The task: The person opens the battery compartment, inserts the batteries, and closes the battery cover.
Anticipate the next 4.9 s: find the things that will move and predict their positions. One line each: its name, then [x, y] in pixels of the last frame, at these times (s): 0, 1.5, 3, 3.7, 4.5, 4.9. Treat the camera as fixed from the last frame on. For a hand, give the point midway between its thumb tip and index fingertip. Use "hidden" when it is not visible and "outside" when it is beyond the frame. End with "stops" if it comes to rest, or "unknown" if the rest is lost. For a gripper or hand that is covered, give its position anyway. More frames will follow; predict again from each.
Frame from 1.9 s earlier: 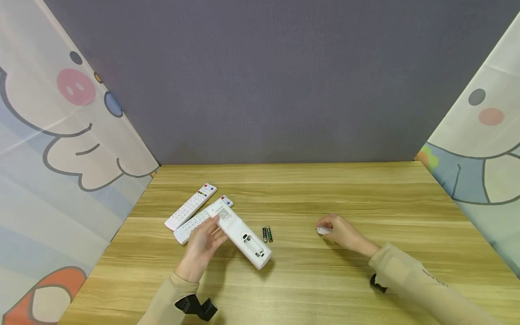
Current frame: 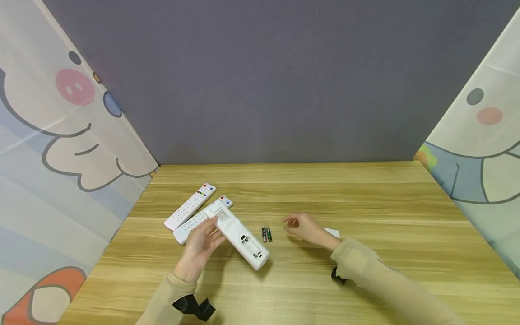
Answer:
green and black battery: [269, 234] [269, 235] [269, 229] [262, 231] [257, 242] [257, 245]
right hand: [285, 229] [265, 235] [265, 230] [260, 231] [251, 240] [250, 244]

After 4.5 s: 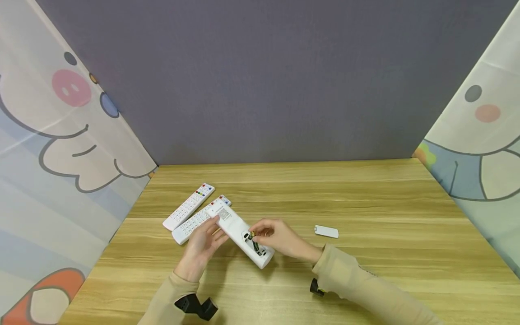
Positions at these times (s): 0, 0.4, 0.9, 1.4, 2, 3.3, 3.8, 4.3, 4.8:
white remote control: [241, 235] [241, 234] [241, 234] [240, 233] [239, 234] [238, 235] [233, 237] [227, 238] [222, 239]
green and black battery: [255, 242] [255, 245] [253, 242] [254, 246] [255, 248] [253, 250] [247, 249] [241, 250] [235, 251]
left hand: [216, 219] [216, 218] [216, 219] [215, 220] [214, 221] [213, 221] [208, 222] [201, 224] [193, 227]
right hand: [249, 240] [248, 244] [249, 248] [249, 258] [250, 261] [249, 264] [250, 256] [258, 238] [260, 233]

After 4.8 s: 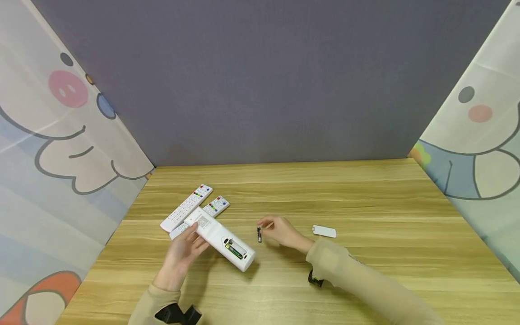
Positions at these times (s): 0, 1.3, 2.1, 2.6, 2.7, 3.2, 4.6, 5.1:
white remote control: [220, 239] [218, 239] [224, 239] [226, 239] [225, 239] [226, 238] [234, 233] [235, 232]
green and black battery: [234, 252] [233, 252] [238, 253] [239, 253] [239, 253] [240, 252] [247, 246] [249, 245]
left hand: [192, 228] [190, 229] [196, 227] [198, 227] [198, 226] [199, 226] [207, 219] [209, 218]
right hand: [258, 233] [257, 237] [259, 236] [258, 233] [258, 233] [259, 233] [258, 245] [257, 248]

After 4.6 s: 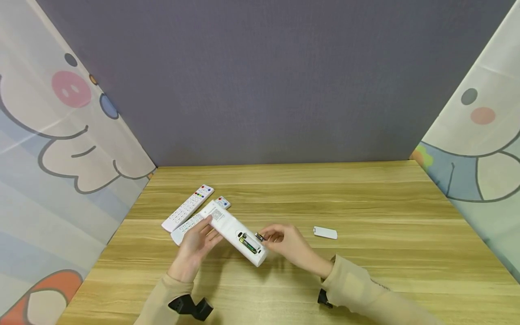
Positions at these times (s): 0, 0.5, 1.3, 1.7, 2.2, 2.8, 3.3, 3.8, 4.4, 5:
white remote control: [235, 234] [236, 232] [239, 234] [240, 234] [242, 233] [244, 235] [245, 235] stops
green and black battery: [248, 246] [250, 245] [251, 245] [253, 245] [255, 245] [257, 247] [260, 249] stops
left hand: [208, 219] [211, 218] [214, 218] [213, 218] [214, 218] [217, 220] [220, 220] stops
right hand: [259, 246] [258, 249] [256, 250] [260, 246] [265, 245] [264, 247] [266, 248] [269, 249] [277, 251] [299, 242]

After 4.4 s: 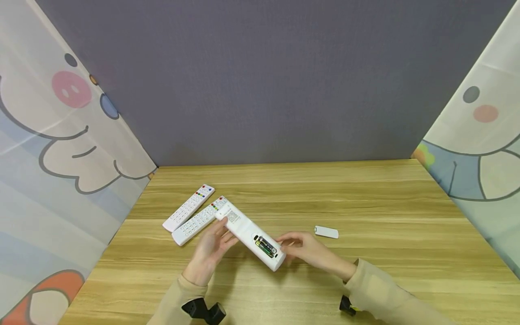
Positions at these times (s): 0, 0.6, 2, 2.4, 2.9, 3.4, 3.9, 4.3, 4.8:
white remote control: [250, 237] [250, 237] [250, 239] [249, 239] [250, 240] [250, 239] [253, 239] [256, 237] [261, 235]
white battery cover: [327, 232] [327, 232] [327, 232] [322, 232] [322, 231] [320, 231] [311, 232] [305, 234] [296, 239]
green and black battery: [264, 249] [263, 250] [263, 253] [262, 253] [263, 253] [264, 253] [268, 253] [271, 251] [276, 249]
green and black battery: [267, 246] [266, 246] [266, 248] [266, 248] [266, 249] [267, 248] [270, 248] [273, 247] [278, 245]
left hand: [225, 220] [224, 221] [224, 222] [224, 222] [224, 223] [226, 223] [230, 223] [233, 221] [239, 219]
right hand: [278, 250] [300, 242] [320, 234] [320, 235] [320, 235] [318, 233] [310, 234] [304, 235] [295, 236]

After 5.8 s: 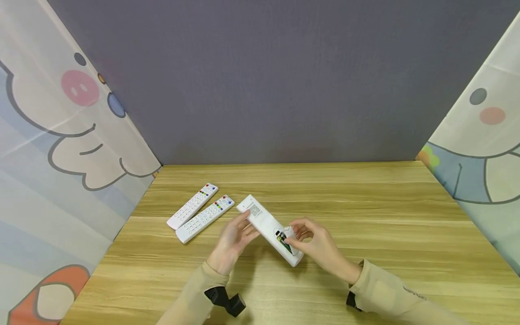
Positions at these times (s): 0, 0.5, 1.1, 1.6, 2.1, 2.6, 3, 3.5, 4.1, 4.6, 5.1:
right hand: [287, 240] [287, 241] [283, 244] [283, 244] [284, 253] stops

